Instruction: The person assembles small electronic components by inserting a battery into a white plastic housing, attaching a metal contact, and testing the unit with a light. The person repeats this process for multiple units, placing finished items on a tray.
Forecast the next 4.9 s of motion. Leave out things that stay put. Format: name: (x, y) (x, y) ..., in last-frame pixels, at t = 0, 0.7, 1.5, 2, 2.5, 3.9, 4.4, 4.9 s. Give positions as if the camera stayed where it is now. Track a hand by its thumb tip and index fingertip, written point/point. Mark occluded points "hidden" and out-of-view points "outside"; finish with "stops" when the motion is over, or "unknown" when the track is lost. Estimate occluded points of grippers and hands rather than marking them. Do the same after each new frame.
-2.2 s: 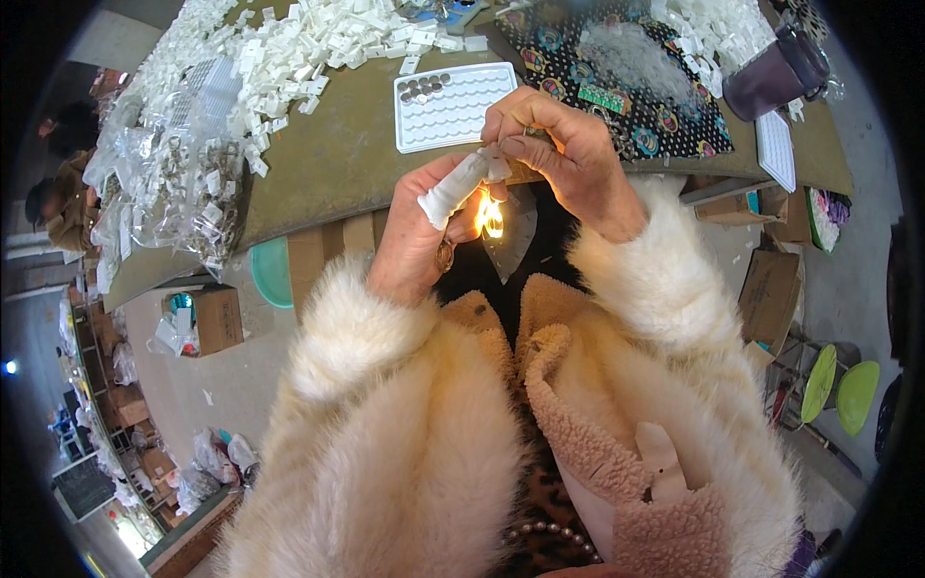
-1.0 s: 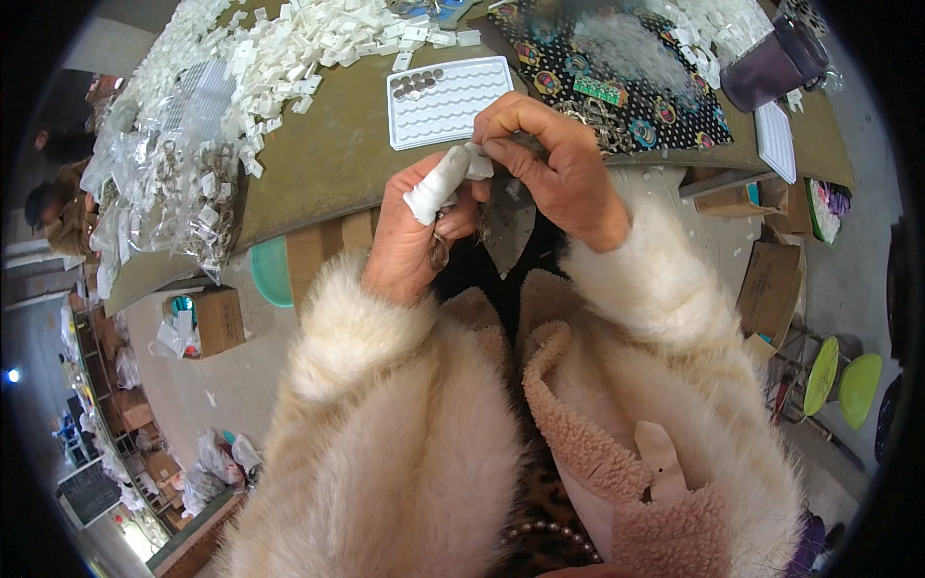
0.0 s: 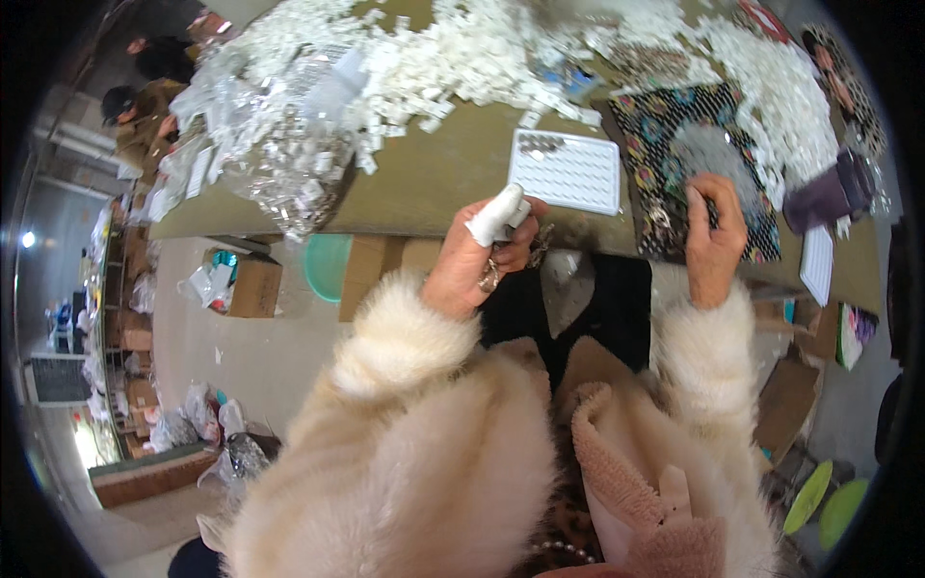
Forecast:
white plastic housing with light string: (517, 212) (463, 181) (576, 233) (567, 245) (556, 226) hidden hidden hidden
white plastic housing with wire loop: (491, 270) hidden hidden (513, 303) (511, 300) hidden hidden hidden
white hinged plastic housing: hidden hidden hidden hidden hidden hidden (441, 123) (503, 165)
left hand: (509, 189)/(541, 214) (460, 177)/(473, 158) (578, 244)/(587, 229) (558, 237)/(573, 232) (541, 215)/(571, 214) (403, 91)/(402, 76) (433, 129)/(436, 114) (497, 136)/(513, 129)
right hand: (693, 192)/(694, 187) (656, 210)/(658, 191) (601, 244)/(599, 240) (585, 245)/(586, 238) (585, 225)/(585, 227) (698, 188)/(702, 173) (678, 201)/(684, 179) (656, 205)/(660, 183)

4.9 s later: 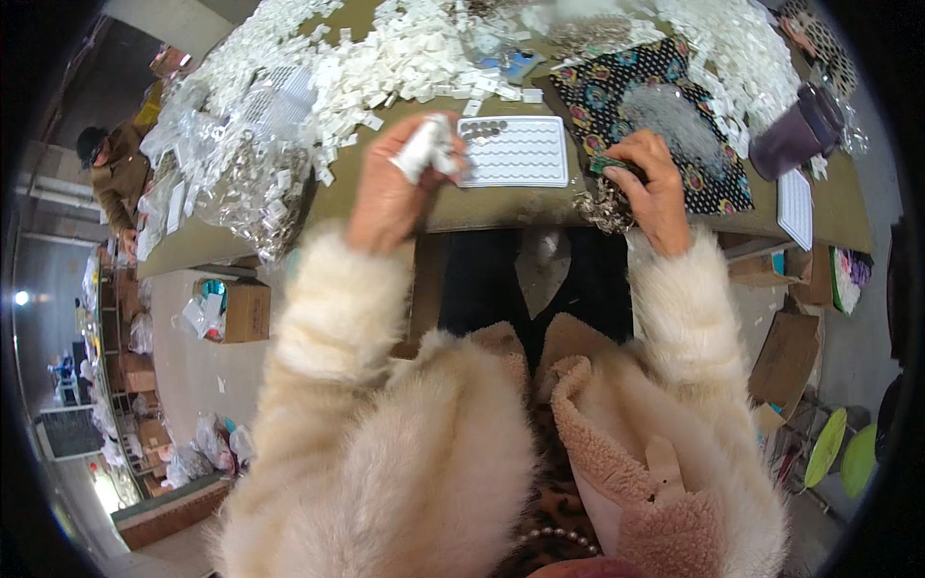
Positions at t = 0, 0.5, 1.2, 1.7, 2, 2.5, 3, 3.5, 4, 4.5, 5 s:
green circuit board strip with wire bundles: (606, 191) (547, 238) (564, 258) (530, 250) (575, 213) (634, 159) stops
white hinged plastic housing: (445, 156) (532, 205) (535, 214) (517, 206) (497, 182) (517, 186) (502, 193) (508, 198) (524, 204) (518, 194) (478, 190)
left hand: (434, 129)/(450, 120) (528, 189)/(528, 182) (532, 216)/(536, 212) (519, 213)/(519, 214) (492, 187)/(507, 187) (521, 201)/(530, 184) (514, 195)/(522, 192) (519, 198)/(527, 187) (509, 195)/(532, 205) (518, 211)/(531, 215) (483, 211)/(495, 195)
right hand: (610, 171)/(610, 149) (546, 209)/(547, 194) (552, 225)/(551, 208) (529, 230)/(531, 215) (585, 184)/(592, 172) (541, 211)/(541, 177) (534, 214)/(543, 212) (556, 209)/(562, 215) (530, 217)/(545, 198) (530, 233)/(530, 213) (507, 202)/(500, 187)

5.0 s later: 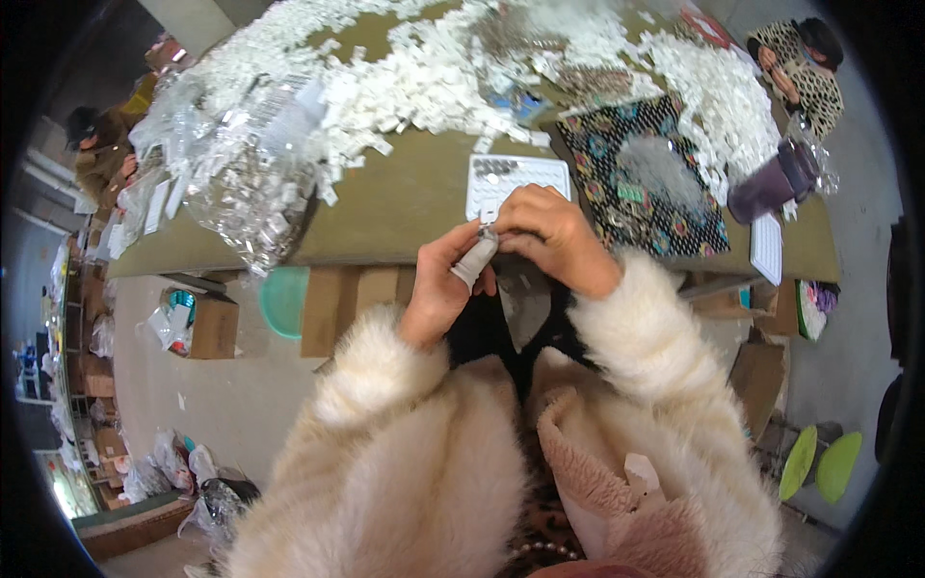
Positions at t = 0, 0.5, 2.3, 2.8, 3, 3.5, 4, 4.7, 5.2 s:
white hinged plastic housing: (487, 225) (466, 217) (475, 213) (462, 219) (460, 216) (484, 220) (490, 227) (522, 243) (508, 249)
left hand: (491, 246)/(501, 231) (463, 236)/(476, 234) (478, 233)/(491, 231) (462, 236)/(474, 241) (461, 234)/(473, 235) (485, 233)/(494, 228) (493, 242)/(496, 233) (506, 250)/(519, 267) (485, 241)/(503, 243)
right hand: (513, 238)/(510, 224) (510, 167)/(513, 165) (485, 226)/(492, 223) (512, 182)/(513, 177) (506, 179)/(513, 176) (498, 217)/(501, 215) (506, 227)/(506, 223) (529, 237)/(517, 226) (507, 268)/(510, 233)

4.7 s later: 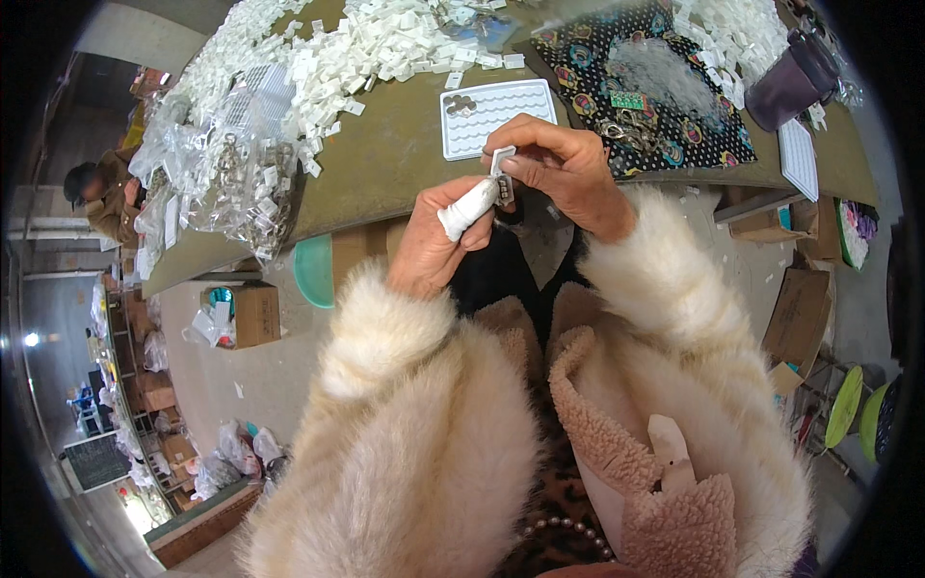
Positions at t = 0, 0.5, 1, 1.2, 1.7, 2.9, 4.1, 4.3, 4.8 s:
white hinged plastic housing: (502, 173) (487, 183) (506, 198) (522, 203) (529, 205) (531, 201) (521, 195) (517, 190) (511, 194)
left hand: (484, 184)/(507, 200) (461, 179)/(486, 177) (484, 198)/(500, 214) (491, 199)/(506, 228) (508, 201)/(531, 219) (512, 196)/(536, 203) (511, 184)/(530, 209) (498, 176)/(523, 206) (499, 184)/(521, 201)
right hand: (506, 165)/(493, 156) (490, 204)/(480, 165) (508, 211)/(508, 182) (519, 222)/(520, 190) (523, 219)/(531, 192) (707, 119)/(710, 119) (535, 195)/(543, 192) (533, 190)/(542, 184) (529, 201)/(537, 194)

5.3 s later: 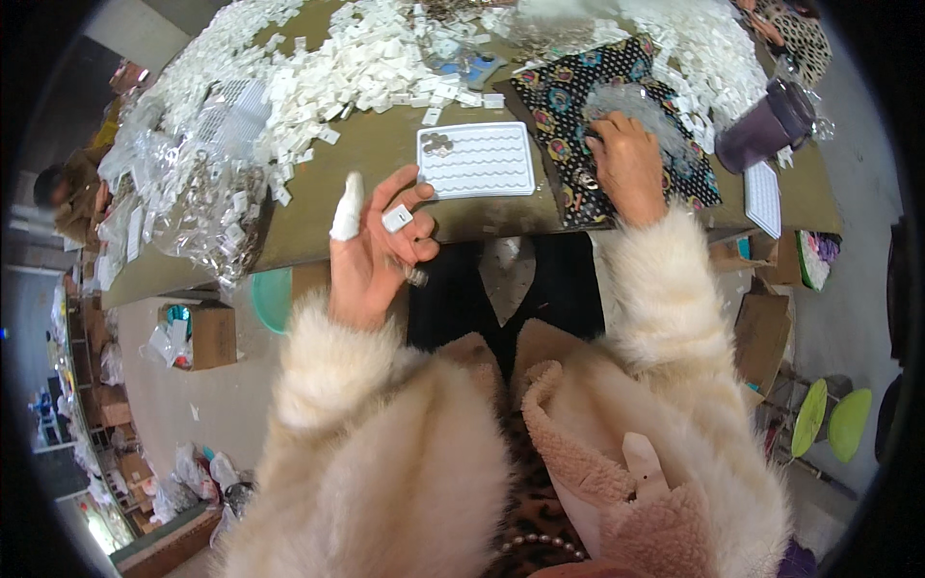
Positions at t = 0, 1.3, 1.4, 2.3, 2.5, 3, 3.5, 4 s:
green circuit board strip with wire bundles: (588, 171) (568, 191) (569, 198) (538, 225) (503, 246) (505, 220) (522, 257) (517, 251)
white hinged plastic housing: hidden hidden hidden (356, 122) (429, 158) (469, 163) (484, 216) (488, 205)
left hand: (356, 174)/(416, 177) (390, 124)/(429, 101) (382, 126)/(422, 100) (342, 115)/(345, 95) (399, 144)/(406, 132) (375, 138)/(377, 125) (470, 227)/(482, 203) (479, 222)/(488, 214)
right hand: (596, 138)/(595, 128) (581, 168)/(578, 147) (576, 181)/(572, 160) (540, 209)/(534, 189) (502, 221)/(492, 207) (500, 196)/(490, 186) (510, 232)/(498, 223) (510, 227)/(504, 207)

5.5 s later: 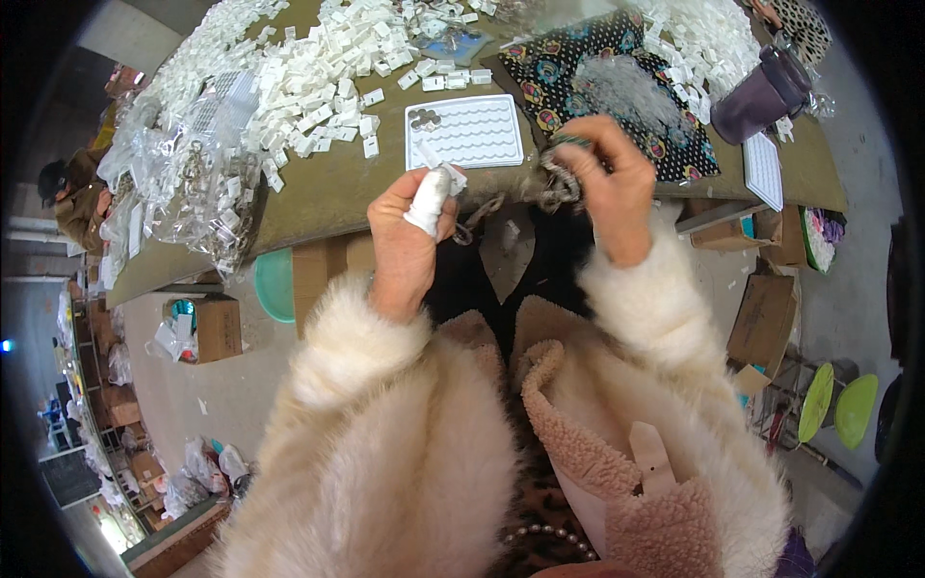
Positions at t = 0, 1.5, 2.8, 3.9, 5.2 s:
green circuit board strip with wire bundles: (558, 173) (594, 136) stops
white hinged plastic housing: (444, 171) (455, 182) (380, 163) (394, 159) (397, 166)
left hand: (447, 176)/(464, 175) (454, 189)/(473, 177) (386, 187)/(402, 175) (402, 189)/(415, 177) (402, 194)/(416, 183)
right hand: (558, 156)/(563, 138) (489, 194)/(498, 192) (451, 117)/(457, 112) (446, 151)/(423, 151) (414, 182)/(404, 177)

